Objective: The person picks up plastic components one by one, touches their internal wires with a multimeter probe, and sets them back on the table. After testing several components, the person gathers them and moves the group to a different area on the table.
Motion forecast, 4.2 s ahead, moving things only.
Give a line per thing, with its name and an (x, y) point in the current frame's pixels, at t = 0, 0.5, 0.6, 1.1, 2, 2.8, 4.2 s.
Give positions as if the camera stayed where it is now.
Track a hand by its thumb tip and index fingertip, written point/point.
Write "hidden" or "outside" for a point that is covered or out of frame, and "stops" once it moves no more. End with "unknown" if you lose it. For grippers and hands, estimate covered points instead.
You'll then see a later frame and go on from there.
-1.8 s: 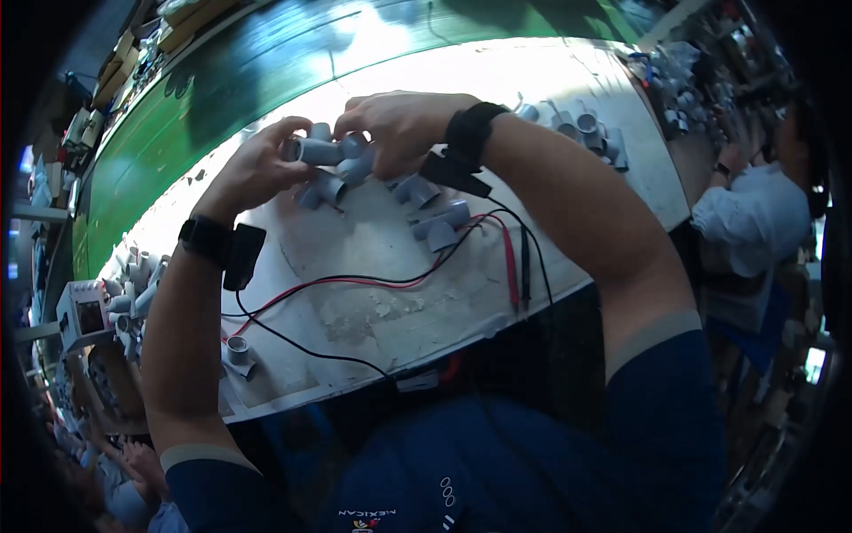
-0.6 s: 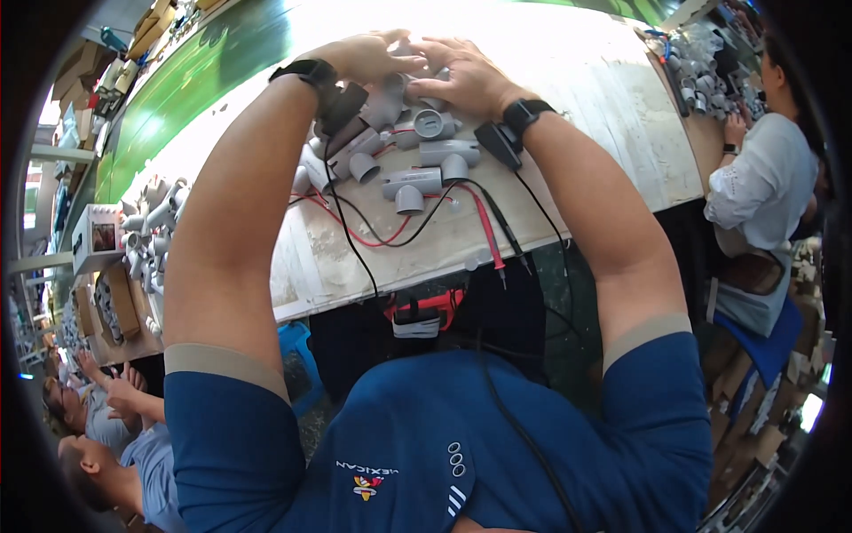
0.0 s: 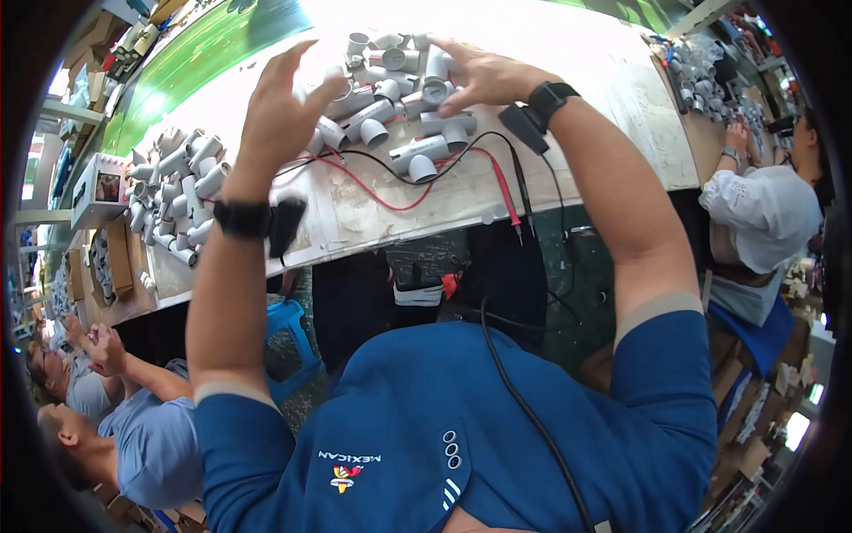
red multimeter probe: (507, 196) (503, 187) (501, 184) (506, 195) (399, 184) (411, 231) (432, 164)
black multimeter probe: (523, 189) (509, 179) (509, 177) (514, 190) (458, 229) (448, 252) (467, 186)
gray plastic T-fitting with wires: (324, 133) (324, 133) (324, 133) (324, 133) (324, 133) (324, 133) (310, 274)
bunch of gray plastic fittings: (399, 73) (385, 89) stops
left hand: (345, 75)/(318, 34) (416, 225)/(411, 219) (406, 221)/(402, 214) (347, 244)/(345, 237) (414, 233)/(425, 234) (401, 259)/(411, 261) (321, 265)/(321, 248)
right hand: (441, 102)/(436, 36) (501, 186)/(519, 176) (504, 190)/(518, 178) (512, 199)/(512, 183) (427, 229)/(432, 215) (400, 249)/(400, 236) (411, 189)/(417, 187)

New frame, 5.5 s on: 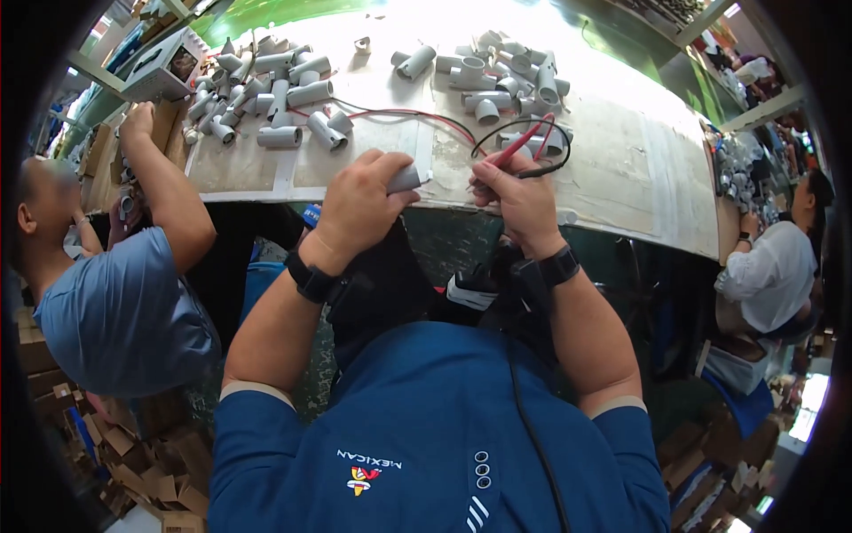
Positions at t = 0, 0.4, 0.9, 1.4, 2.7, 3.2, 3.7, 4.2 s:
red multimeter probe: (513, 148) (475, 133) (453, 131) (449, 133) (441, 143) (428, 142) (439, 141) (469, 151)
black multimeter probe: (530, 173) (500, 153) (477, 153) (473, 156) (462, 167) (437, 165) (448, 163) (489, 171)
gray plastic T-fitting with wires: (401, 179) (407, 185) (410, 188) (412, 191) (411, 195) (401, 193) (407, 188) (418, 195)
left hand: (412, 195)/(408, 164) (403, 190)/(421, 171) (399, 193)/(421, 172) (400, 192)/(425, 174) (396, 202)/(417, 181) (387, 196)/(406, 174) (389, 192)/(409, 169) (410, 198)/(424, 181)
right hand: (479, 162)/(477, 164) (445, 150)/(444, 154) (424, 159)/(430, 163) (423, 162)/(430, 163) (425, 168)/(429, 167) (415, 171)/(424, 170) (419, 169)/(428, 167) (442, 170)/(446, 172)

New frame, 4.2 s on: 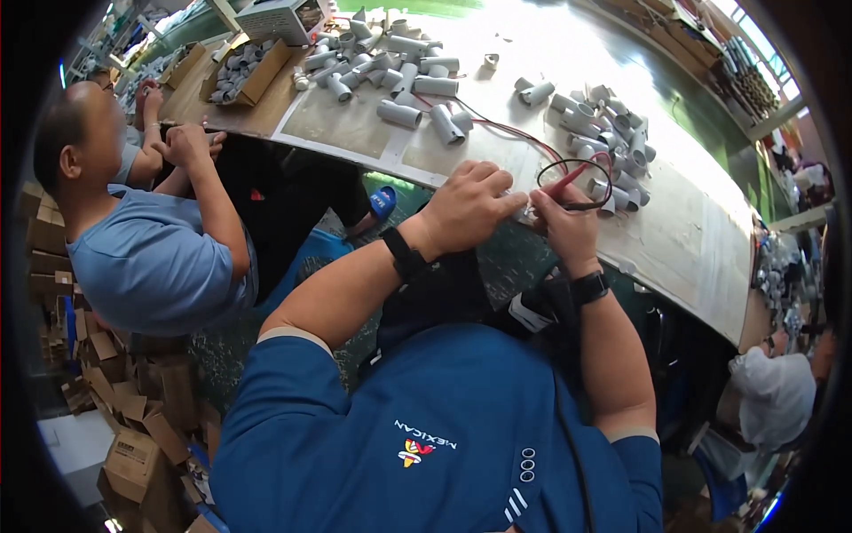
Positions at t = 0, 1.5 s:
red multimeter probe: (563, 183) (604, 186)
black multimeter probe: (575, 205) (615, 210)
gray plastic T-fitting with wires: (513, 207) (508, 171)
left hand: (507, 206)/(523, 196) (502, 173)/(518, 152)
right hand: (536, 192)/(538, 195) (574, 191)/(571, 191)

